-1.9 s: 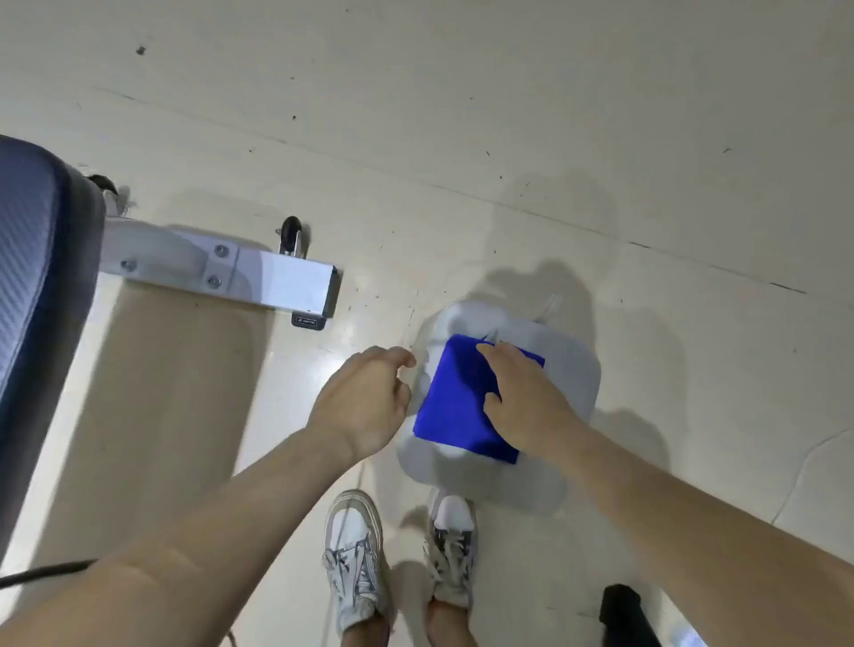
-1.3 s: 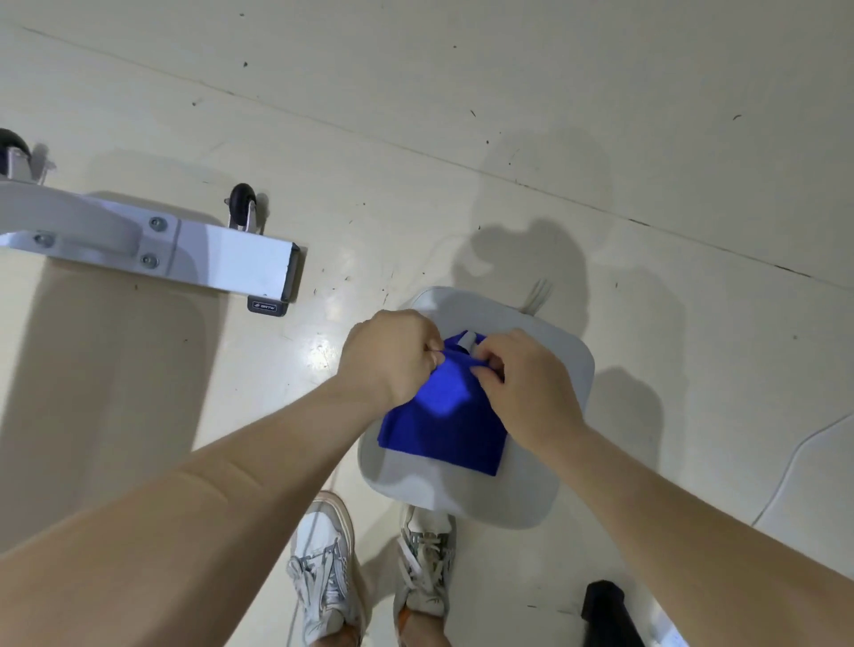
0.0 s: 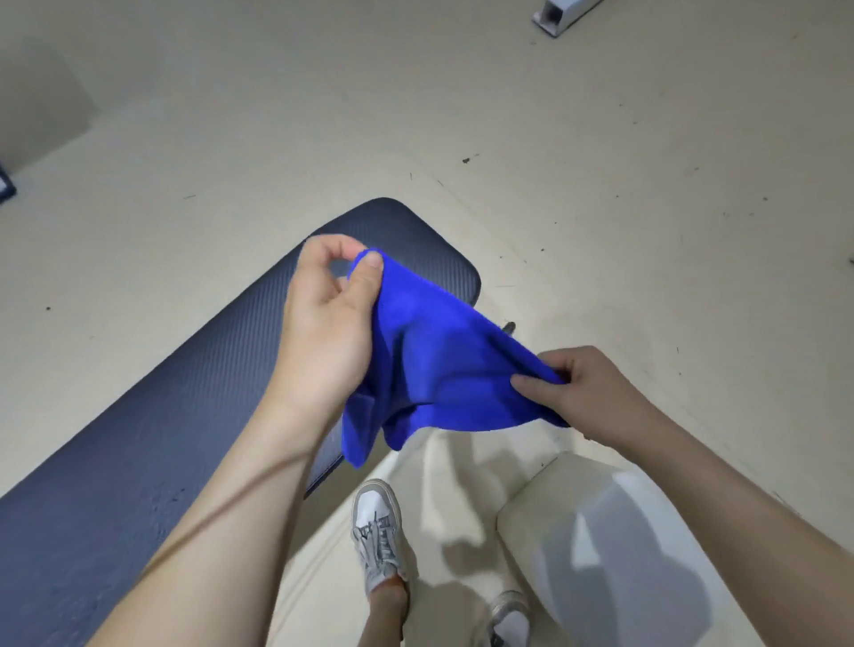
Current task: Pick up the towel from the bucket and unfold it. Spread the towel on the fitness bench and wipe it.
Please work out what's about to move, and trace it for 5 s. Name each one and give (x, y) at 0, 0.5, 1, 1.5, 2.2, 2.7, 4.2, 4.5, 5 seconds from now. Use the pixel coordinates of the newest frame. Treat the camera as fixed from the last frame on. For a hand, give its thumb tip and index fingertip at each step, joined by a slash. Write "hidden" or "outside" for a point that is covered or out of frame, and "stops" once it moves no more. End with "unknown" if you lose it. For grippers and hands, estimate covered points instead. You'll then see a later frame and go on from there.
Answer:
blue towel: (430, 358) (282, 38) (361, 265) (376, 272) (363, 270) (403, 260) (377, 265) (413, 264) (317, 292)
left hand: (368, 249)/(370, 258) outside (370, 304)/(372, 302) (334, 277)/(339, 266) (277, 227)/(262, 222) (357, 209)/(362, 189) (382, 266)/(372, 227) (411, 224)/(405, 195) (298, 285)/(296, 253)
right hand: (514, 380)/(543, 404) outside/(402, 26) (498, 310)/(473, 295) (419, 327)/(435, 285) (423, 363)/(462, 361) (460, 291)/(453, 260) (393, 326)/(385, 294) (427, 283)/(429, 248) (303, 353)/(312, 315)

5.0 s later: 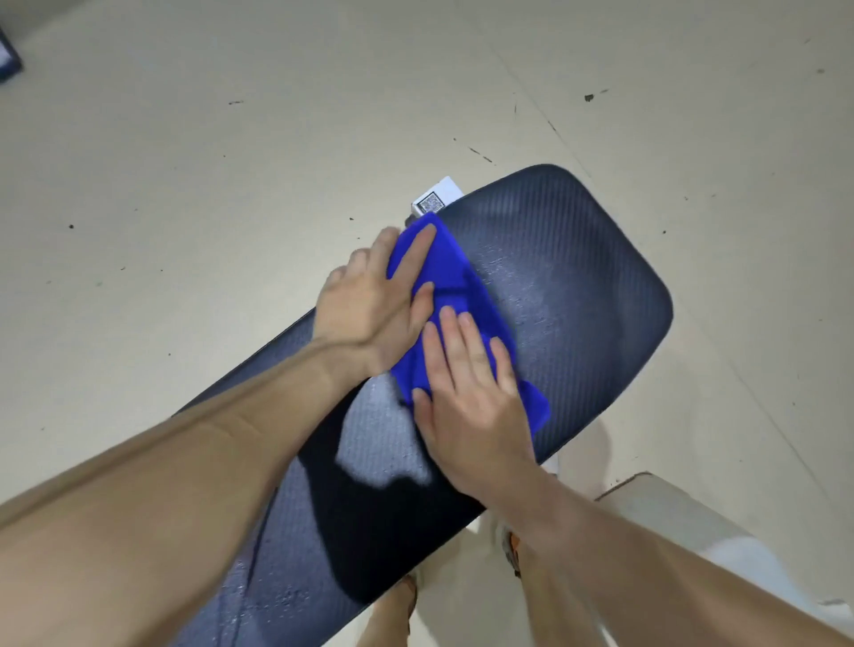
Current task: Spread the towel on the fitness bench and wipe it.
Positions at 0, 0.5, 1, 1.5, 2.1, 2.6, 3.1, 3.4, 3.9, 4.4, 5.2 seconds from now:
blue towel: (447, 296) (315, 368) (480, 237) (603, 269) (590, 299) (567, 295) (425, 435) (462, 404) (524, 406) (475, 274) (471, 394)
left hand: (423, 283)/(420, 233) (236, 346)/(243, 375) (437, 196)/(438, 216) (625, 207)/(610, 203) (587, 350)/(572, 287) (590, 346)/(587, 287) (422, 502)/(429, 431) (487, 458)/(483, 388) (510, 340)/(512, 337) (307, 154)/(306, 139) (471, 516)/(421, 536)
right hand: (425, 383)/(438, 328) (289, 431)/(282, 371) (497, 247)/(483, 199) (619, 265)/(622, 226) (660, 359)/(657, 324) (631, 323)/(610, 340) (460, 472)/(466, 467) (534, 424)/(538, 425) (598, 393)/(593, 396) (571, 196)/(557, 197) (668, 453)/(628, 443)

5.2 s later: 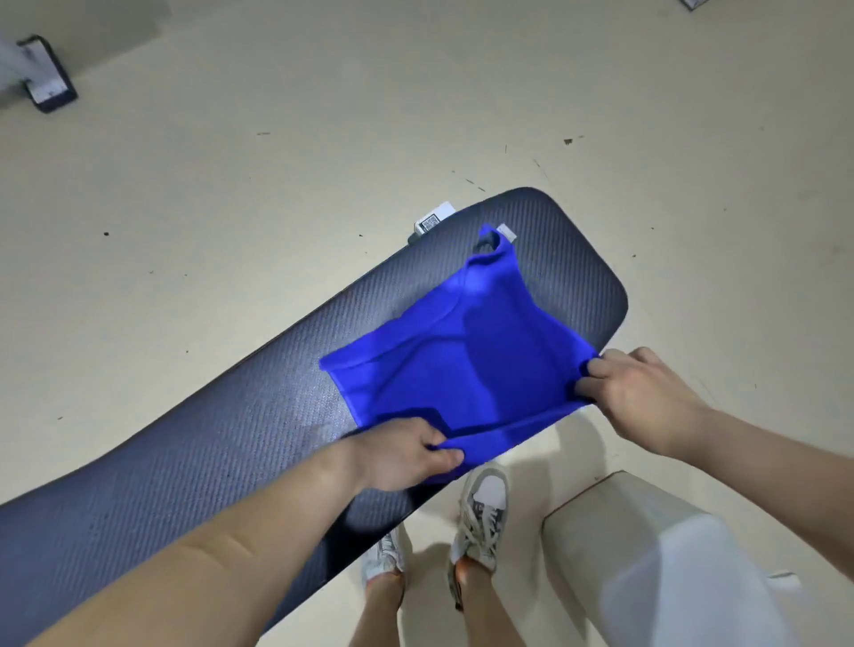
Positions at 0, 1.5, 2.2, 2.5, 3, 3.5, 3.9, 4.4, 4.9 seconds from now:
blue towel: (464, 363) (443, 254) (460, 392) (350, 349) (256, 366) (298, 478) (290, 484) (226, 384) (210, 474)
left hand: (463, 453)/(424, 465) (448, 280)/(438, 229) (448, 448)/(452, 397) (334, 394)/(338, 342) (246, 402)/(246, 351) (297, 539)/(287, 479) (279, 524)/(279, 470) (201, 388)/(205, 350) (195, 523)/(190, 468)
right hand: (622, 413)/(591, 406) (454, 232)/(458, 190) (466, 405)/(496, 357) (357, 348)/(381, 302) (262, 356)/(271, 308) (308, 485)/(313, 434) (299, 487)/(306, 427) (226, 367)/(235, 323) (223, 485)/(235, 428)

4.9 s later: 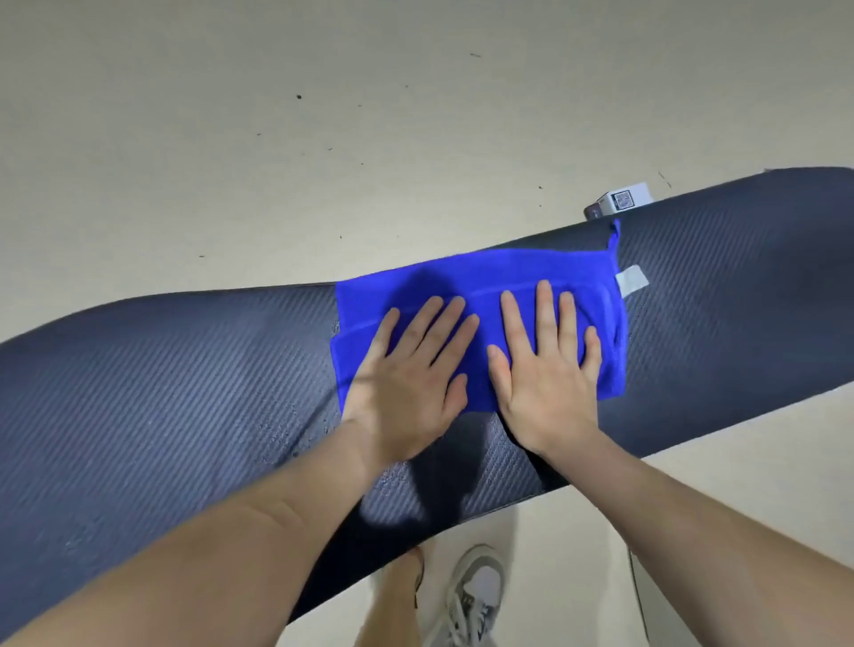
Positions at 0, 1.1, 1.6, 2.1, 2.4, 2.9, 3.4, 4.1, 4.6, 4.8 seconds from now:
blue towel: (480, 334) (393, 291) (388, 313) (425, 465) (406, 403) (236, 351) (123, 328) (184, 314) (408, 285) (514, 262)
left hand: (457, 375)/(458, 321) (382, 288)/(370, 271) (376, 337)/(365, 285) (410, 495)/(398, 437) (387, 420)/(381, 362) (209, 362)/(206, 302) (70, 301)/(61, 343) (154, 275)/(135, 314) (394, 249)/(387, 282) (493, 227)/(490, 261)
right hand: (495, 348)/(511, 298) (398, 255)/(407, 250) (397, 313)/(397, 266) (454, 489)/(451, 420) (420, 396)/(467, 341) (249, 332)/(288, 277) (123, 275)/(182, 303) (181, 267)/(202, 292) (404, 244)/(410, 279) (504, 216)/(525, 258)

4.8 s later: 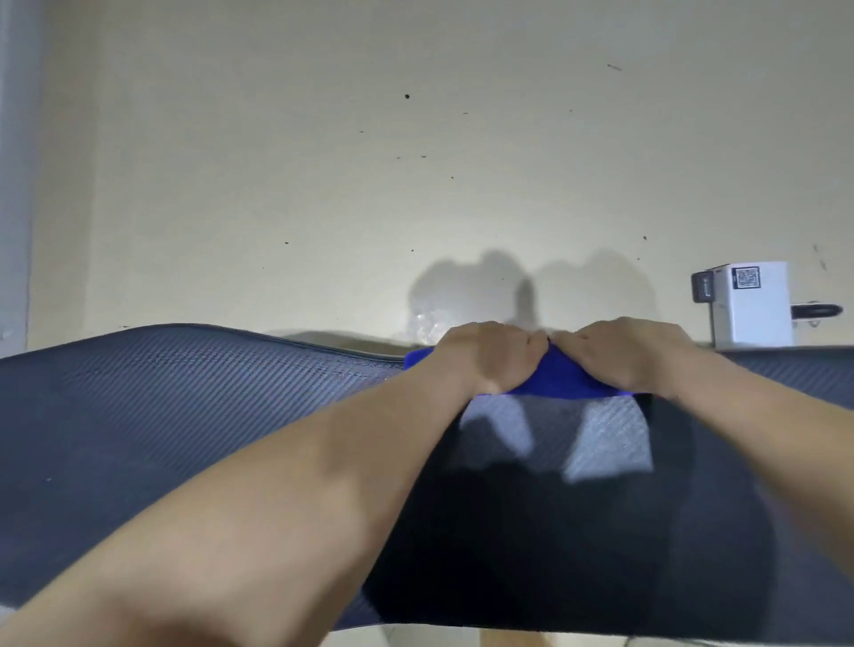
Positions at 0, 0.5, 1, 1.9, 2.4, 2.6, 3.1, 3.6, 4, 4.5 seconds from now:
blue towel: (550, 374) (452, 377) (227, 348) outside (52, 373) (149, 355) (379, 372) (387, 364) (428, 368) (663, 363)
left hand: (535, 331)/(526, 362) (430, 335)/(402, 364) (203, 305)/(187, 338) outside/(11, 397) (12, 329)/(14, 361) (118, 308)/(128, 339) (358, 318)/(330, 364) (361, 322)/(340, 363) (417, 326)/(396, 360) (643, 325)/(614, 366)
right hand: (550, 325)/(568, 366) (462, 330)/(481, 365) (241, 306)/(268, 353) outside (29, 341)/(84, 354) (122, 319)/(181, 336) (388, 332)/(420, 371) (404, 336)/(411, 342) (423, 337)/(460, 377) (706, 335)/(701, 361)

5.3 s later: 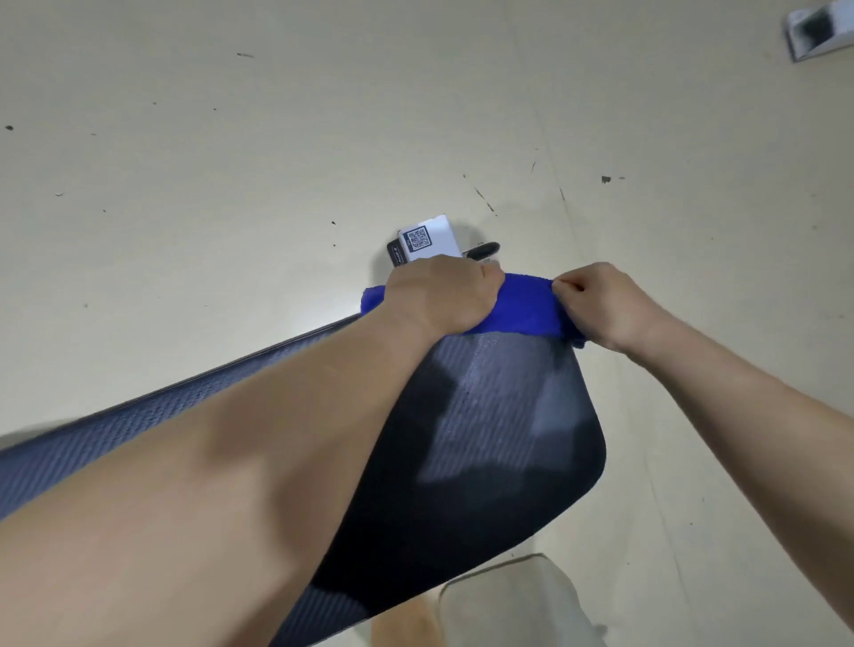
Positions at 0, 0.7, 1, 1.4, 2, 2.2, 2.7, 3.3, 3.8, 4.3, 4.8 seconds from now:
blue towel: (510, 307) (546, 351) (554, 382) (572, 444) (498, 468) (439, 500) (443, 577) (434, 494) (277, 565) (242, 579) (244, 573)
left hand: (475, 262)/(474, 284) (597, 416)/(582, 417) (592, 329)/(546, 327) (611, 383)/(571, 399) (501, 565)/(498, 547) (440, 589)/(479, 583) (490, 527)/(516, 518) (463, 529)/(498, 484) (286, 604)/(326, 547) (265, 616)/(309, 557) (242, 610)/(280, 553)
right hand: (569, 287)/(584, 308) (616, 451)/(596, 444) (572, 350)/(541, 380) (596, 410)/(557, 419) (462, 555)/(443, 534) (403, 592)/(399, 578) (508, 541)/(502, 537) (507, 523)/(478, 496) (362, 595)/(367, 557) (310, 616)/(300, 568) (309, 615)/(313, 573)

